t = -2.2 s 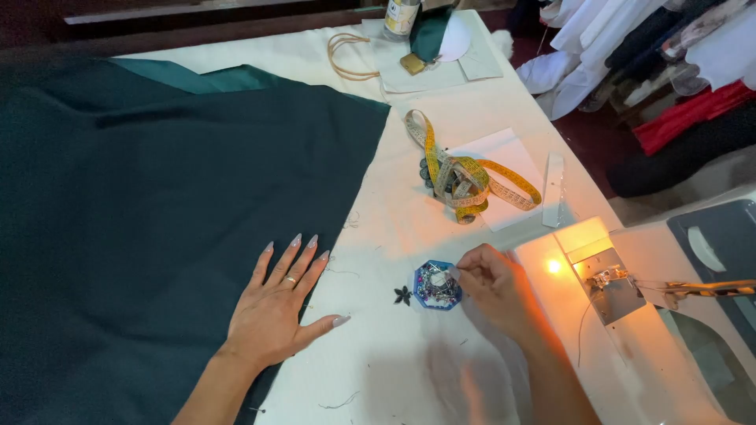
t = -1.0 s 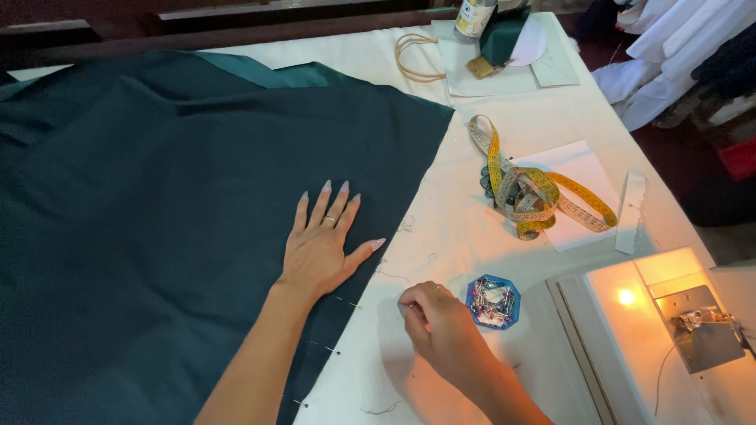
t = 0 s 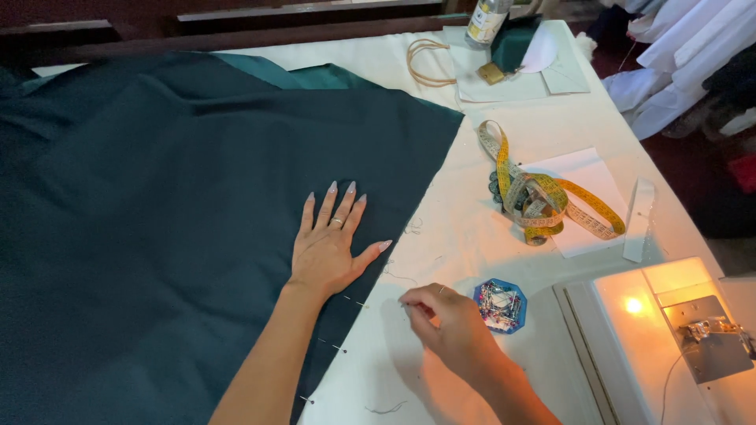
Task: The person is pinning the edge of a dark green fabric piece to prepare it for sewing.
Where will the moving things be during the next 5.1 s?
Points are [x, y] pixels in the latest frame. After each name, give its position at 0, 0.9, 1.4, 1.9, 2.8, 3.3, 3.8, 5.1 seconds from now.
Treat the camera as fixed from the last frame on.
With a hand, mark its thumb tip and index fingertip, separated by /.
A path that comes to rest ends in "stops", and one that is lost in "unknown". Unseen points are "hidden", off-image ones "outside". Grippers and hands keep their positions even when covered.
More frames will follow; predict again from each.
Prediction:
sewing pin: [402, 302] [388, 248] [387, 250] [386, 266] [388, 274] [385, 263] [389, 266] [394, 268]
left hand: [383, 243]/[364, 195] [385, 245]/[362, 202] [384, 245]/[361, 202] [389, 249]/[362, 201] [387, 248]/[362, 201] [372, 255]/[357, 224] [343, 385]/[341, 354] [391, 331]/[382, 311]
right hand: [412, 310]/[403, 303] [395, 253]/[391, 244] [391, 254]/[390, 248] [394, 264]/[390, 262] [398, 274]/[394, 267] [396, 268]/[394, 265] [393, 269]/[398, 268] [404, 264]/[402, 264]

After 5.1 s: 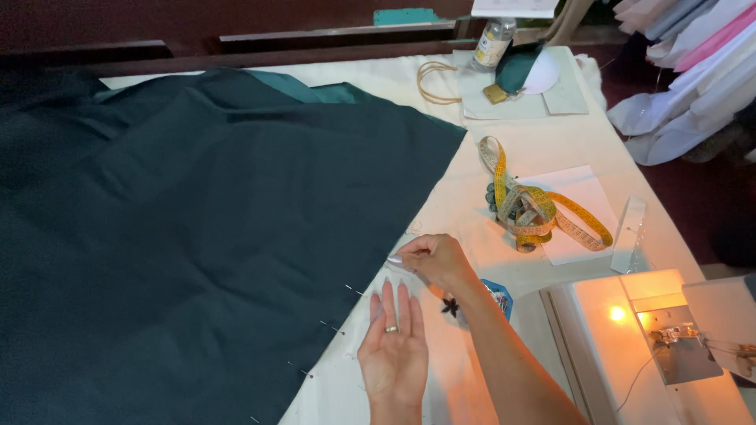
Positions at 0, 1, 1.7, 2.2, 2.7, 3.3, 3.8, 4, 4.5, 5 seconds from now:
sewing pin: [390, 259] [390, 255] [391, 249] [391, 244] [387, 238] [384, 243] [388, 249] stops
left hand: [380, 308]/[376, 294] [375, 277]/[369, 274] [371, 262]/[376, 260] [371, 262]/[376, 261] [375, 261]/[377, 266] [371, 259]/[377, 267] [375, 242]/[382, 256] [377, 238]/[385, 252] [373, 238]/[385, 250] [372, 234]/[385, 249]
right hand: [399, 255]/[398, 256] [397, 254]/[396, 254] [398, 251]/[397, 250] [397, 244]/[398, 244] [392, 238]/[396, 235] [386, 245]/[389, 242] [393, 252]/[393, 250] stops

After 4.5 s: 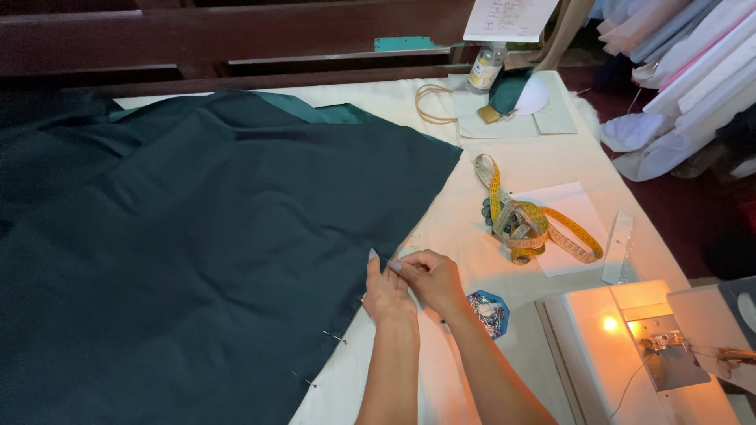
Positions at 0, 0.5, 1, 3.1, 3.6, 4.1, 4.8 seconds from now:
dark green fabric: [204, 243] [206, 243] [205, 246] [114, 336] [126, 338] [148, 341] [117, 366]
sewing pin: [389, 263] [387, 264] [385, 261] hidden outside stops

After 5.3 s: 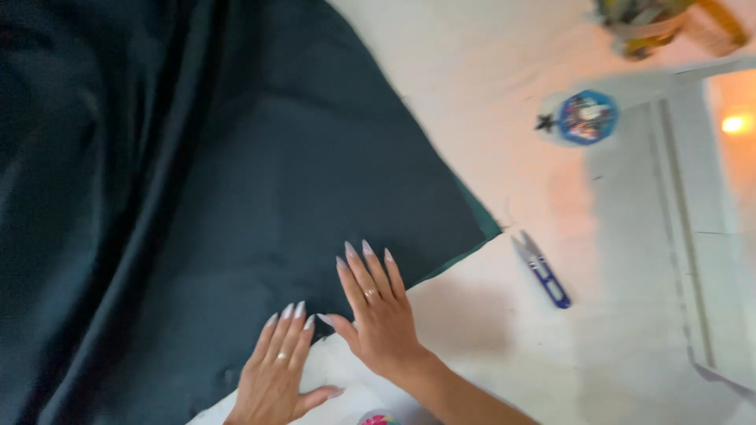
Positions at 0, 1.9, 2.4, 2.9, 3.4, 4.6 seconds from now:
blue octagonal pin holder: [587, 117] [587, 117] [587, 117] [581, 123] [505, 272] [514, 277]
blue thread snips: [542, 270] [537, 259] [571, 243] [582, 246] stops
left hand: [345, 388]/[312, 320] [315, 316]/[316, 294] [342, 282]/[301, 233] [343, 300]/[320, 260] [390, 288]/[350, 231] [510, 266]/[506, 274]
right hand: [323, 313]/[336, 264] [521, 251]/[539, 220] [594, 237]/[596, 213] [570, 149]/[599, 97] [501, 304]/[520, 243] [537, 280]/[529, 273]

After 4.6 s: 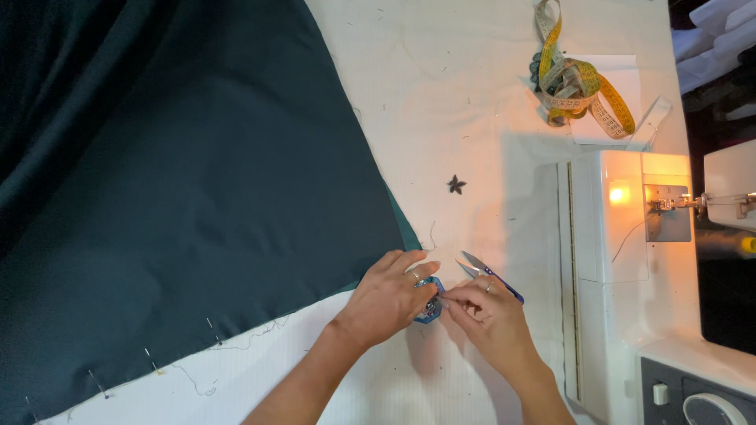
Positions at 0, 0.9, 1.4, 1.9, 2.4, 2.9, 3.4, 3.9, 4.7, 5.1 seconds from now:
dark green fabric: [183, 177] [183, 177] [183, 177] [95, 214] [95, 213] [100, 213] [107, 205] [115, 205] [103, 215] [107, 216]
sewing pin: [441, 299] [330, 380] [325, 323] [328, 326] [356, 299] [352, 288] [270, 295] [296, 298] [256, 293] [270, 305]
left hand: [426, 289]/[421, 297] [318, 401]/[322, 391] outside/[79, 423] [70, 411]/[76, 394] [65, 421]/[96, 401] [158, 369]/[182, 342] [214, 326]/[227, 321] stops
right hand: [448, 306]/[442, 298] [341, 372]/[335, 369] [340, 328]/[337, 314] [343, 330]/[338, 318] [368, 304]/[365, 292] [362, 290]/[360, 280] [281, 294]/[279, 288] [313, 290]/[311, 282] [265, 295]/[264, 291] [283, 304]/[277, 300]

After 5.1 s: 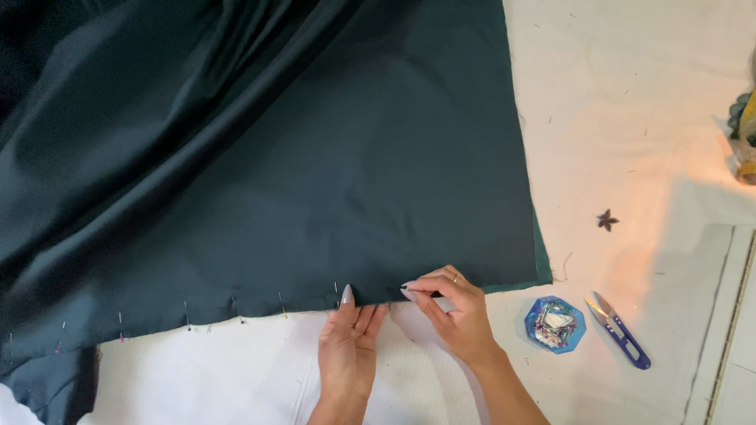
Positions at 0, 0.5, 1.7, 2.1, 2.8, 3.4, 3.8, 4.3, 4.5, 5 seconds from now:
dark green fabric: [278, 168] [274, 167] [274, 154] [274, 150] [276, 146] [280, 143] [320, 128] [313, 124] [323, 124] [369, 136]
sewing pin: [404, 290] [401, 288] [397, 307] [395, 306] [395, 305] [393, 304] [396, 286] stops
left hand: [347, 292]/[354, 288] [347, 292]/[355, 287] [346, 292]/[354, 290] [346, 289]/[358, 283] [399, 279]/[390, 304] [398, 280]/[376, 307] [350, 280]/[354, 281] [273, 304]/[291, 304] [305, 327]/[310, 308] [317, 301]/[344, 289]
right hand: [413, 292]/[407, 287] [410, 292]/[404, 286] [398, 310]/[400, 314] [398, 308]/[402, 314] [401, 309]/[405, 316] [403, 305]/[405, 313] [428, 299]/[436, 277] [517, 276]/[525, 244] [566, 298]/[559, 265] [591, 346]/[589, 327]

